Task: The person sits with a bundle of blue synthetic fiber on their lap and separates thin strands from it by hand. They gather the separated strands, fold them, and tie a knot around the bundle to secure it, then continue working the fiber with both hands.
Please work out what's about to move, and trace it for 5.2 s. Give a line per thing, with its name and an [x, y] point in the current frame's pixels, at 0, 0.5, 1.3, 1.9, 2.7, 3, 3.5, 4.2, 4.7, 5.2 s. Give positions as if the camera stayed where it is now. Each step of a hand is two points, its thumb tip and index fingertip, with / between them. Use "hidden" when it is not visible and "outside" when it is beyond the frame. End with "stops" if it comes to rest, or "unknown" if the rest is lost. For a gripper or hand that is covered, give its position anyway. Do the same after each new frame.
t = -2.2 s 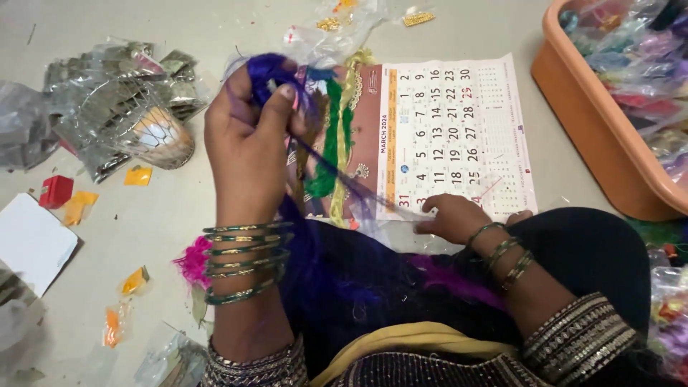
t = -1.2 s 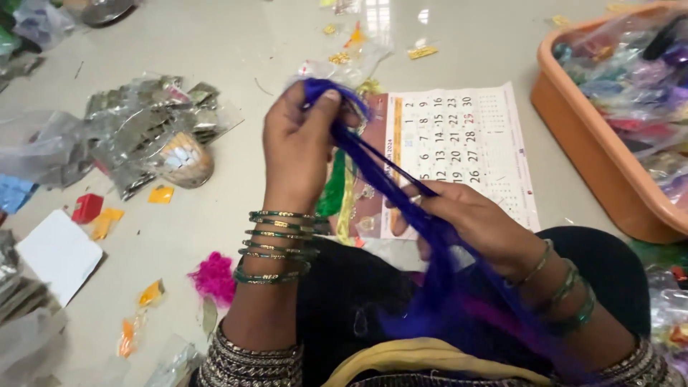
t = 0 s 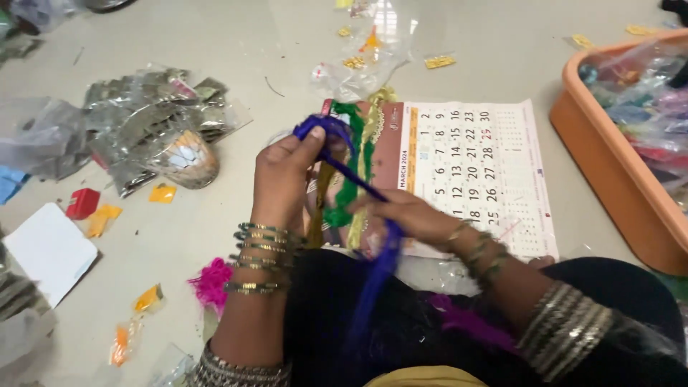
blue fiber bundle: [360, 184] [344, 203] [343, 189] [339, 186] [324, 226] [332, 207] [402, 219] [431, 210] [390, 202] [332, 232]
left hand: [322, 134]/[331, 138] [319, 140]/[329, 147] [306, 115]/[316, 118] [278, 128]/[287, 129] [301, 164]/[303, 173] [322, 164]/[317, 158] [309, 189]/[297, 160] [375, 196]/[373, 207] [357, 192]/[341, 206] [245, 225]/[237, 250]
right hand: [371, 210]/[353, 210] [449, 208]/[449, 194] [445, 232]/[445, 228] [373, 220]/[365, 232] [425, 176]/[424, 166] [317, 225]/[311, 201] [373, 200]/[369, 220] [455, 208]/[454, 212] [395, 217]/[379, 223] [451, 229]/[444, 218]

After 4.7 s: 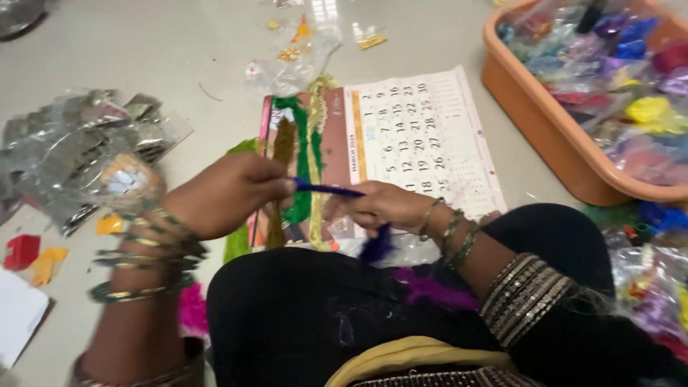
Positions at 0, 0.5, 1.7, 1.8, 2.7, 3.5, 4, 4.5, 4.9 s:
blue fiber bundle: [333, 190] [279, 230] [317, 152] [331, 145] [338, 169] [384, 152] [334, 135] [365, 159] [391, 205]
left hand: [292, 187]/[281, 204] [184, 239]/[182, 266] [346, 156]/[350, 140] [344, 152]/[339, 130] [350, 150]/[329, 102] [364, 238]/[353, 187] [414, 164]/[411, 137] [377, 217]/[391, 209] [240, 145]/[250, 141]
right hand: [344, 204]/[330, 213] [411, 206]/[404, 197] [293, 120]/[298, 147] [304, 111]/[304, 137] [319, 119]/[302, 117] [355, 85]/[341, 93] [361, 186]/[310, 144] [353, 123]/[334, 132] [344, 175]/[352, 212]

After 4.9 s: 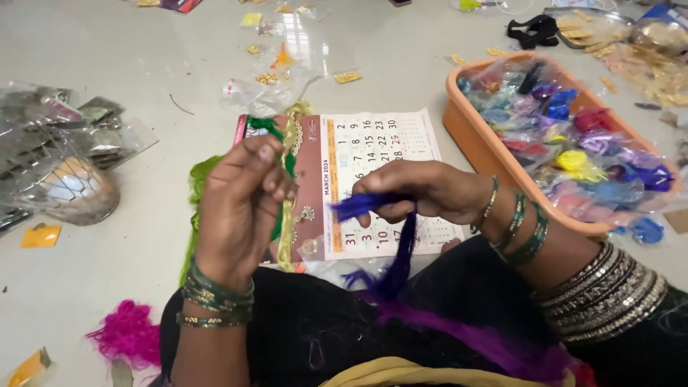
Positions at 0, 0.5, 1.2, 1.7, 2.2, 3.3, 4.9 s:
blue fiber bundle: [409, 228] [444, 215] [357, 215] [359, 173] [428, 140] [365, 161] [405, 144]
left hand: [268, 151]/[278, 149] [130, 236]/[126, 235] [320, 226]/[282, 164] [346, 220]/[351, 216] [365, 261]/[364, 254] [372, 223]/[371, 207] [374, 262]/[362, 242]
right hand: [368, 195]/[367, 232] [436, 148]/[419, 161] [336, 164]/[318, 163] [374, 99]/[360, 106] [469, 28]/[474, 39] [340, 45]/[353, 74] [423, 28]/[423, 57]

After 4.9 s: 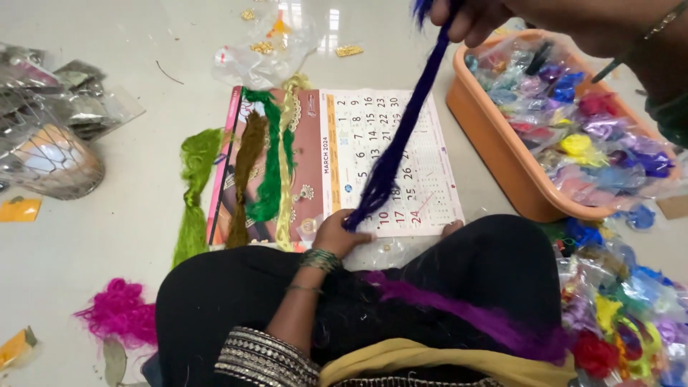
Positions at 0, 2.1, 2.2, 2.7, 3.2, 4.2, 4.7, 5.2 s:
blue fiber bundle: [411, 116] [409, 139] [406, 138] [413, 120] [434, 147] [398, 136] [406, 142] [436, 156]
left hand: [373, 239]/[359, 219] [389, 205]/[393, 200] [386, 200]/[390, 203] [355, 202]/[359, 217] [315, 225]/[310, 228] [366, 187]/[362, 177] [377, 198]/[375, 184] [392, 224]/[400, 211]
right hand: outside/[445, 18] [468, 5]/[455, 27] [461, 1]/[456, 34] outside/[472, 28] [445, 13]/[439, 36] [431, 9]/[438, 54] [463, 13]/[470, 46] [484, 18]/[484, 41]

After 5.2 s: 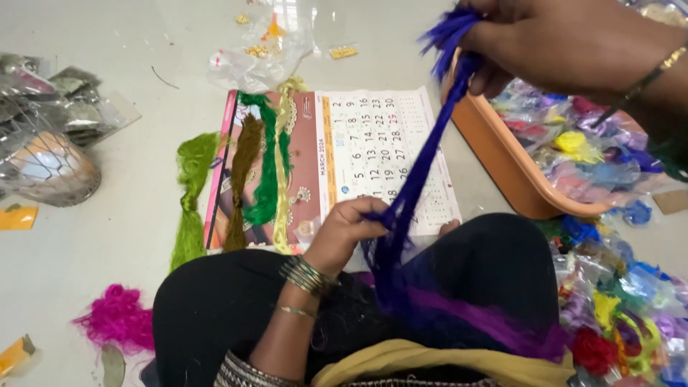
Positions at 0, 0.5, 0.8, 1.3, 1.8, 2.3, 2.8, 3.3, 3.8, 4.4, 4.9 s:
blue fiber bundle: [424, 161] [401, 156] [409, 153] [411, 157] [442, 176] [454, 175] [469, 175] [466, 165] [469, 159] [475, 166] [477, 157]
left hand: [382, 229]/[390, 216] [350, 213]/[357, 206] [353, 215]/[354, 208] [351, 220]/[351, 217] [335, 238]/[338, 227] [287, 230]/[292, 217] [406, 193]/[410, 180] [454, 214]/[449, 202] [422, 200]/[424, 195] [420, 200]/[425, 192] [408, 192]/[414, 171]
right hand: [465, 26]/[466, 48] [443, 51]/[431, 58] [455, 36]/[451, 49] [458, 40]/[453, 53] [486, 46]/[479, 60] [516, 40]/[507, 46] [541, 47]/[521, 46] [534, 25]/[514, 28] [563, 31]/[550, 34] [589, 36]/[576, 45] [598, 44]/[576, 44]

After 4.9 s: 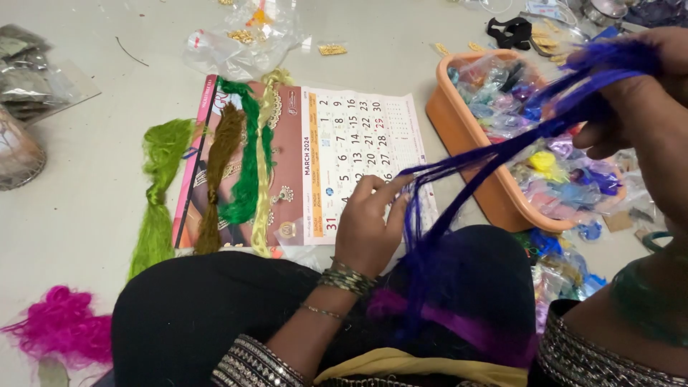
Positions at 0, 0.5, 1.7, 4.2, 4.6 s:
blue fiber bundle: [478, 167] [469, 177] [458, 186] [543, 176] [517, 172]
left hand: [403, 196]/[410, 176] [413, 202]/[401, 198] [423, 225]/[394, 165] [384, 252]/[368, 206] [353, 242]/[351, 229]
right hand: [608, 72]/[582, 70] [574, 89]/[539, 77] [547, 116]/[513, 102] unknown

